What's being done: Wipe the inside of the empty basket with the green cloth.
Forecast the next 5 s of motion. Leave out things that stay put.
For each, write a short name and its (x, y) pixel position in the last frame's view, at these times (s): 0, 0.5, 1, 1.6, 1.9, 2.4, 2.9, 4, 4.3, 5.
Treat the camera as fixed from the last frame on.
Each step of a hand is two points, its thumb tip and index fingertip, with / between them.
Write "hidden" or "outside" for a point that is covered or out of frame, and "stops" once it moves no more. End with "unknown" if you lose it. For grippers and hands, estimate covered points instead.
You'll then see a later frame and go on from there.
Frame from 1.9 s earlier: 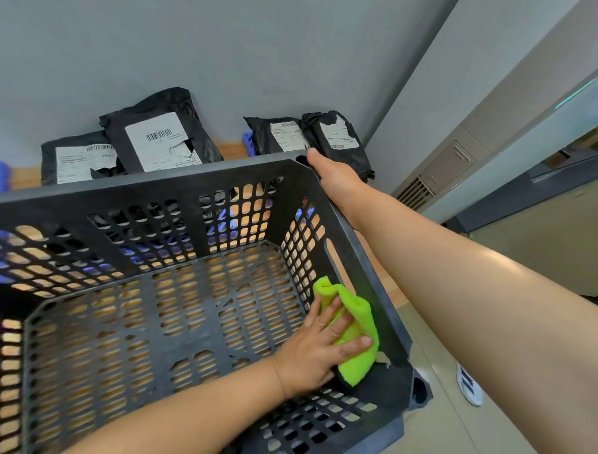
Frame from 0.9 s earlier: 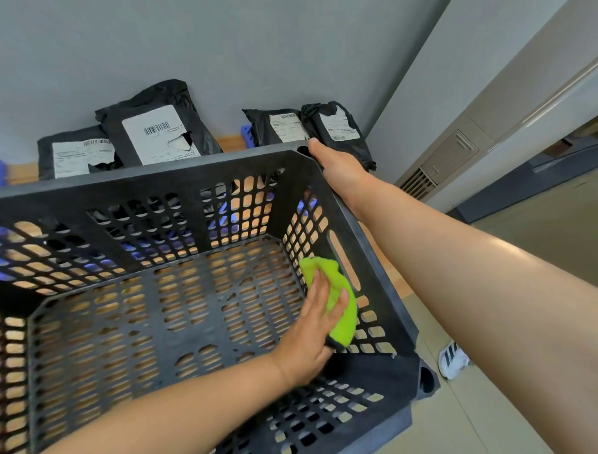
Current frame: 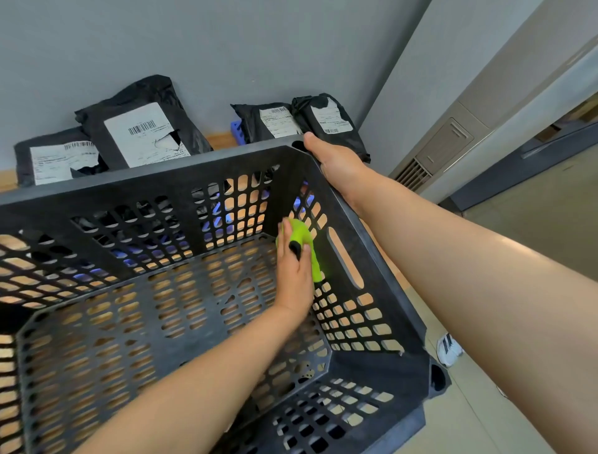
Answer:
green cloth: (303, 247) (312, 281) (319, 306) (294, 261) (308, 302) (333, 352) (365, 375) outside (262, 449) (326, 408)
large black plastic basket: (194, 304) (193, 307) (193, 306) (195, 305) (192, 307) (190, 315) (188, 318) (168, 364) (163, 347) (174, 333)
left hand: (306, 243)/(285, 216) (319, 291)/(307, 255) (323, 302)/(308, 280) (298, 264)/(294, 254) (315, 313)/(305, 281) (329, 368)/(332, 361) (368, 391)/(365, 392) outside/(342, 430) (270, 444)/(297, 416) (327, 425)/(351, 391)
right hand: (306, 129)/(300, 160) (305, 131)/(301, 161) (305, 129)/(299, 158) (307, 130)/(303, 158) (306, 130)/(304, 156) (305, 131)/(301, 155) (308, 135)/(300, 157) (340, 285)/(324, 272) (342, 283)/(321, 269) (337, 277)/(328, 274)

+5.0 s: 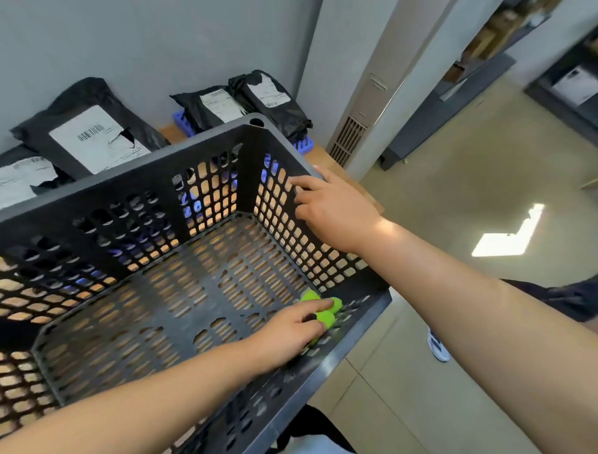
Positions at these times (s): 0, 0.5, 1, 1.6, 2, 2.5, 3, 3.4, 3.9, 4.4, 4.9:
green cloth: (321, 315) (325, 315) (340, 307) (318, 308) (323, 307) (327, 322) (286, 338) (296, 342) (291, 361) (263, 364) (263, 385)
left hand: (324, 324)/(336, 299) (326, 315)/(330, 306) (342, 319)/(352, 306) (324, 317)/(325, 304) (319, 319)/(329, 308) (330, 335)/(342, 319) (287, 348)/(297, 337) (292, 344)/(303, 340) (289, 370)/(309, 344) (264, 372)/(278, 359) (260, 386)/(279, 378)

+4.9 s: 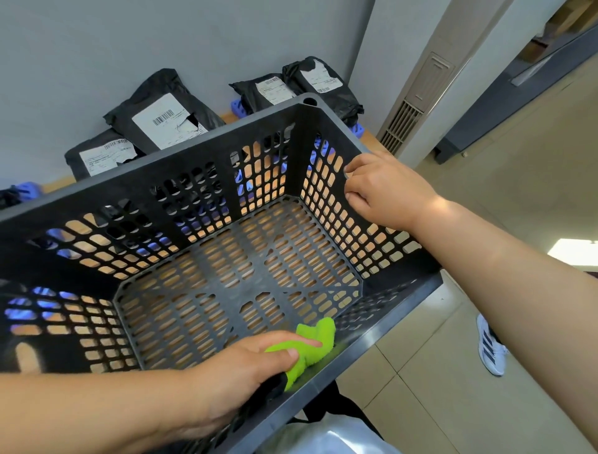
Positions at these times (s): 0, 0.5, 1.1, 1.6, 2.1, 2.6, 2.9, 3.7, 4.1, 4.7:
green cloth: (306, 348) (297, 358) (283, 358) (258, 394) (254, 393) (239, 402) (243, 403) (240, 392) (206, 433) (206, 410)
large black plastic basket: (237, 264) (235, 267) (238, 272) (231, 276) (220, 285) (220, 285) (229, 285) (232, 280) (232, 279) (226, 280)
left hand: (303, 348)/(321, 344) (297, 367)/(317, 347) (283, 364)/(299, 355) (267, 398)/(286, 377) (238, 413)/(278, 375) (165, 353)/(195, 339) (62, 297)/(77, 270) (53, 290)/(48, 284) (49, 289)/(46, 287) (41, 289)/(43, 297)
right hand: (348, 188)/(349, 196) (349, 189)/(351, 197) (346, 187)/(347, 194) (343, 198)/(345, 203) (199, 305)/(192, 304) (219, 385)/(198, 398) (230, 406)/(209, 406) (227, 402)/(216, 394) (192, 444)/(164, 446) (198, 413)/(186, 404)

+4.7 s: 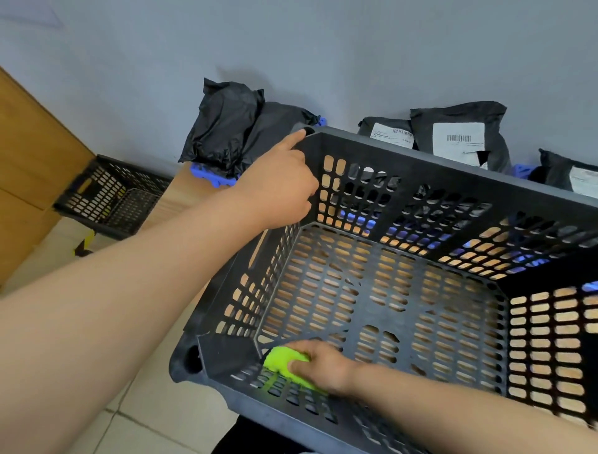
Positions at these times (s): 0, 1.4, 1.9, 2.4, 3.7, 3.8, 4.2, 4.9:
green cloth: (288, 365) (296, 369) (364, 396) (397, 411) (406, 424) (404, 424) (300, 382) (341, 401)
left hand: (311, 193)/(300, 198) (308, 190)/(294, 200) (321, 188)/(309, 192) (389, 207)/(411, 151) (393, 203)/(407, 174) (395, 203)/(407, 176) (395, 202)/(405, 181) (393, 204)/(401, 183)
right hand: (284, 361)/(279, 343) (287, 361)/(281, 344) (363, 387)/(347, 373) (391, 404)/(378, 378) (395, 419)/(380, 385) (393, 419)/(381, 388) (286, 368)/(285, 353) (334, 404)/(316, 373)

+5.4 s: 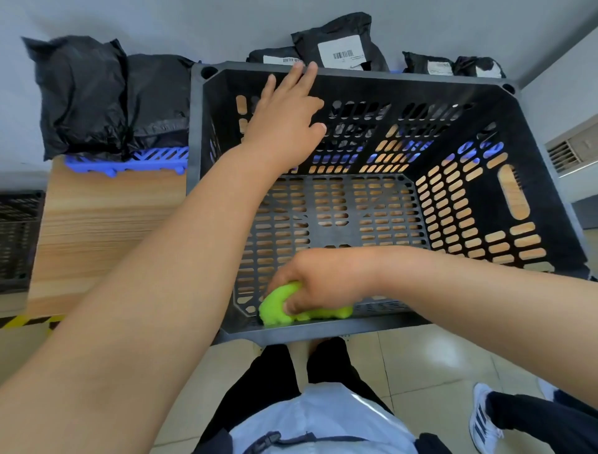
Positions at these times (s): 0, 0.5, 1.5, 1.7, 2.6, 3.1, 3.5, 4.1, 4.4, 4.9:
green cloth: (295, 307) (292, 305) (490, 286) (479, 286) (424, 292) (457, 290) (376, 296) (404, 288) (443, 285) (396, 289)
large black plastic basket: (344, 215) (358, 209) (359, 206) (357, 207) (357, 208) (361, 209) (363, 209) (363, 213) (363, 213) (368, 214)
left hand: (320, 118)/(323, 98) (316, 122)/(321, 101) (392, 116)/(377, 104) (392, 119)/(379, 111) (388, 121)/(377, 116) (389, 120)/(378, 118) (387, 121)/(377, 118) (384, 119)/(376, 116) (384, 119)/(375, 115) (385, 115)/(377, 110)
right hand: (282, 305)/(265, 298) (290, 309)/(254, 295) (496, 285)/(463, 276) (476, 287)/(447, 277) (422, 289)/(394, 281) (459, 283)/(441, 279) (374, 285)/(363, 281) (403, 280)/(377, 277) (439, 275)/(425, 273) (386, 283)/(365, 277)

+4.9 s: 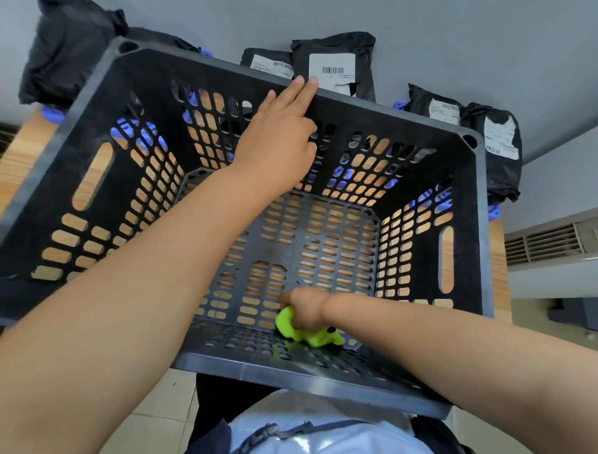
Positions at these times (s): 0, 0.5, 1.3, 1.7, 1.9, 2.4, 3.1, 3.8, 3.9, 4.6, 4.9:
green cloth: (306, 330) (272, 287) (200, 177) (159, 145) (164, 136) (93, 77) (168, 178) (141, 169) (155, 187) (117, 175) (88, 159)
large black plastic basket: (271, 236) (266, 235) (253, 232) (253, 232) (253, 232) (245, 209) (239, 202) (238, 212) (239, 212) (238, 217) (239, 219)
left hand: (311, 134)/(314, 128) (314, 129)/(319, 124) (209, 167)/(198, 157) (152, 128)/(133, 58) (130, 94)/(99, 17) (64, 18)/(113, 18) (60, 19)/(115, 22) (65, 22)/(115, 23) (68, 23)/(113, 22) (69, 27)/(113, 20) (64, 23)/(113, 20)
right hand: (295, 318)/(281, 305) (258, 279)/(272, 261) (193, 153)/(191, 153) (179, 127)/(150, 119) (175, 115)/(180, 119) (73, 86)/(91, 48) (165, 169)/(173, 156) (138, 175)/(148, 147) (149, 193)/(160, 170) (121, 184)/(115, 139) (88, 185)/(88, 131)

